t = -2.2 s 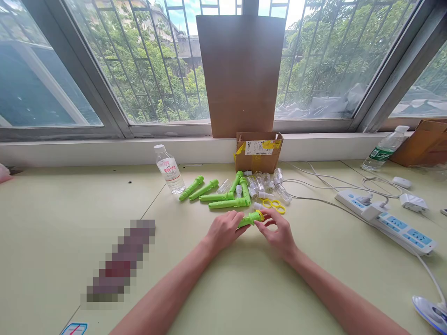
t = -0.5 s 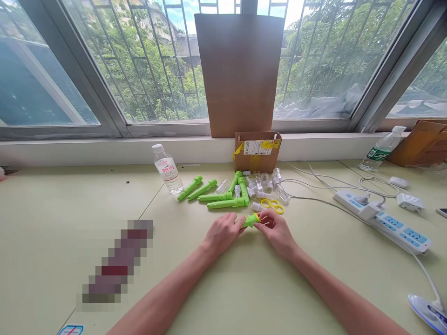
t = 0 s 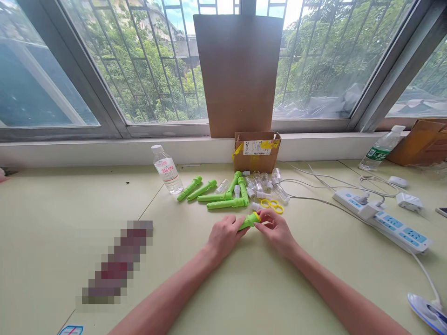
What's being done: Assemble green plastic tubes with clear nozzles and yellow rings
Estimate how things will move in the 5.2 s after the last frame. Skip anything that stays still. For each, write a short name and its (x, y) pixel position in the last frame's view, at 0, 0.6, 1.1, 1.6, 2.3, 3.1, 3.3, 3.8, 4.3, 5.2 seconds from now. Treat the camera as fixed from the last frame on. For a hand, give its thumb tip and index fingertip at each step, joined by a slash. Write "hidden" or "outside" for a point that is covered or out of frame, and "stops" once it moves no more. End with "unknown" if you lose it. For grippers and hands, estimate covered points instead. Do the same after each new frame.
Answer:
green plastic tube: (247, 222) (247, 223) (245, 222) (246, 222) (244, 225) (234, 236) (236, 232) (245, 223) stops
left hand: (247, 226)/(242, 224) (250, 227)/(244, 226) (252, 225)/(244, 234) (253, 224)/(247, 234) (252, 223)/(248, 234) (267, 245)/(269, 248) (273, 254)/(270, 219) (251, 225)/(247, 209) (246, 225)/(244, 220) (248, 222)/(247, 226)

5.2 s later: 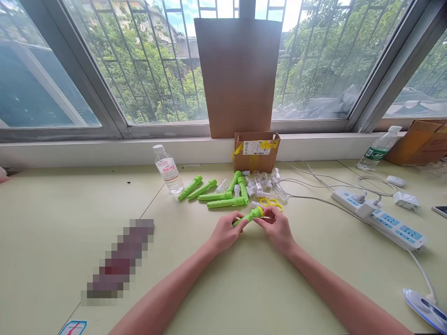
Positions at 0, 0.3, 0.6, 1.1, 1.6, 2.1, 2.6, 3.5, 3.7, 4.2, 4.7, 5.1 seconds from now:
left hand: (248, 220)/(247, 224) (240, 210)/(236, 215) (231, 208)/(236, 209) (249, 221)/(242, 218) (245, 217)/(240, 218) (242, 213)/(238, 218) (241, 211)/(237, 219) (247, 220)/(241, 220) (246, 218)/(239, 222) (244, 216)/(239, 223) stops
right hand: (256, 219)/(264, 217) (256, 218)/(264, 216) (256, 219)/(264, 217) (262, 212)/(270, 211) (259, 216)/(267, 212) stops

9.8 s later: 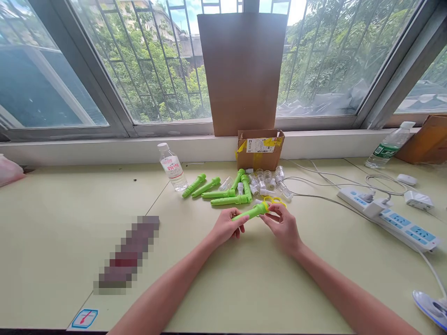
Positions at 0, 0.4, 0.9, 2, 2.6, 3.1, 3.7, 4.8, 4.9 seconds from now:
left hand: (250, 217)/(243, 221) (249, 215)/(245, 223) (249, 215)/(245, 224) (250, 215)/(245, 224) (253, 220)/(245, 218) (251, 216)/(245, 223) (240, 204)/(237, 215) (248, 221)/(245, 218) (248, 221)/(245, 218)

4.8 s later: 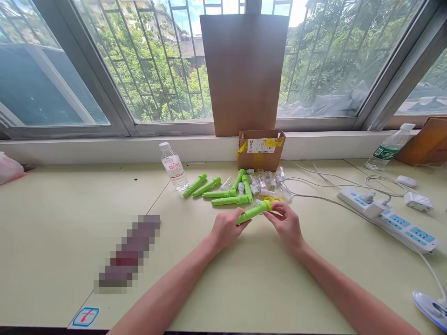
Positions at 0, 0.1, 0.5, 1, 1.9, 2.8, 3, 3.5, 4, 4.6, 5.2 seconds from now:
left hand: (249, 221)/(246, 217) (250, 221)/(246, 217) (251, 221)/(247, 219) (250, 220)/(247, 221) (249, 214)/(246, 221) (251, 216)/(245, 224) (250, 214)/(245, 222) (254, 220)/(246, 219) (253, 219)/(246, 224) (251, 216)/(247, 227) (249, 214)/(246, 227)

